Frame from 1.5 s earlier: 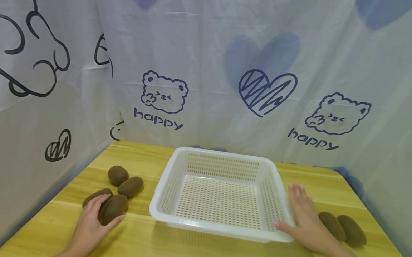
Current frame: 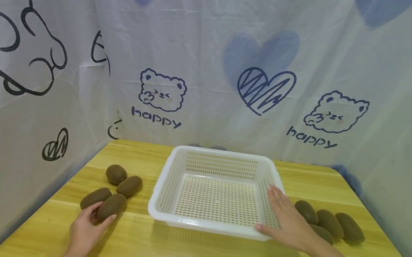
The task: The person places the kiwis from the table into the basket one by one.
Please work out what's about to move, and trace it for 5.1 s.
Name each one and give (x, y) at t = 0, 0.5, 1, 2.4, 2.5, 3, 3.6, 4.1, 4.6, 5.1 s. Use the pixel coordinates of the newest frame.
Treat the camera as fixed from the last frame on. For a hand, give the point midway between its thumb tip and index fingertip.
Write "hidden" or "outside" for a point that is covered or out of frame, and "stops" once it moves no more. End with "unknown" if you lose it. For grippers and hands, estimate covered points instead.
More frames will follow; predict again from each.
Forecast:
brown kiwi: (111, 207) (111, 203) (118, 192) (151, 166) (156, 167) (181, 175) (193, 194) (194, 205) (192, 208) (192, 208)
left hand: (114, 204) (115, 200) (120, 188) (150, 165) (155, 166) (178, 174) (192, 191) (191, 202) (193, 192) (184, 176)

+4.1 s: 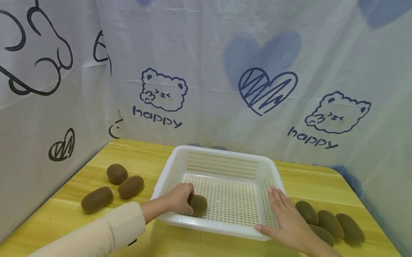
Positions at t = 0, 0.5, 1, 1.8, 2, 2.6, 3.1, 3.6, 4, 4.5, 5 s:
brown kiwi: (131, 186) (131, 186) (131, 186) (131, 186) (131, 186) (131, 186) (133, 186) (133, 186) (134, 186) (137, 183) (142, 175)
left hand: (192, 202) (194, 192) (184, 176) (158, 174) (152, 176) (141, 179) (137, 181) (135, 183) (135, 183) (140, 179) (144, 172)

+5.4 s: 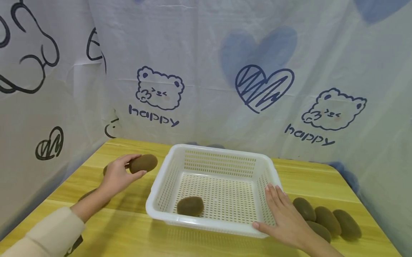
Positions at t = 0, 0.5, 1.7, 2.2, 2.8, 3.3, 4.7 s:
brown kiwi: (143, 164) (155, 161) (187, 175) (191, 182) (190, 187) (185, 190) (185, 190)
left hand: (145, 162) (157, 159) (188, 172) (192, 181) (190, 183) (191, 177) (165, 164)

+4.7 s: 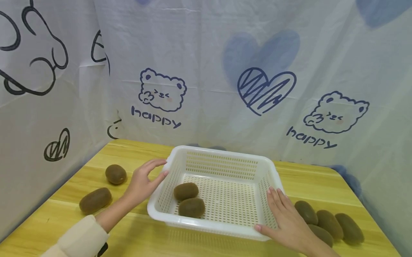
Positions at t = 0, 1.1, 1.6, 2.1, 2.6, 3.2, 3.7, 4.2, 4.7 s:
brown kiwi: (95, 201) (95, 201) (95, 201) (95, 201) (97, 199) (96, 200) (96, 200) (104, 196) (113, 191)
left hand: (167, 165) (143, 177) (127, 182) (113, 185) (103, 191) (98, 198) (98, 197) (105, 193) (115, 189)

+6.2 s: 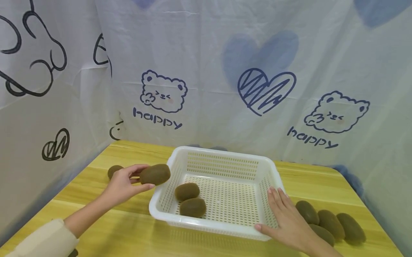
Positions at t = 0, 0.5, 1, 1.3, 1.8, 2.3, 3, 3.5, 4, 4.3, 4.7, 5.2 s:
brown kiwi: (154, 175) (176, 176) (194, 184) (205, 194) (218, 210) (218, 214) stops
left hand: (154, 174) (174, 175) (192, 182) (202, 190) (215, 205) (215, 208) (198, 176) (169, 165) (145, 165) (135, 166) (126, 169) (123, 170)

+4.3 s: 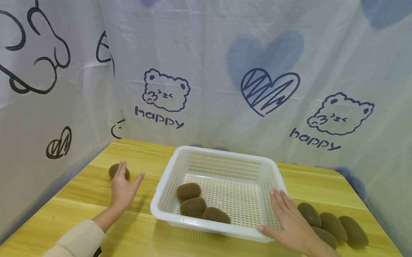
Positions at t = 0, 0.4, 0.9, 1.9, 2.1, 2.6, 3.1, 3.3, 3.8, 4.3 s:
brown kiwi: (118, 173) (118, 173) (119, 171) (121, 170) (125, 171) (131, 169) (140, 165) (144, 163) (165, 160) (194, 172)
left hand: (137, 165) (128, 167) (125, 168) (124, 169) (127, 168) (133, 166) (141, 162) (145, 160) (164, 158) (192, 169)

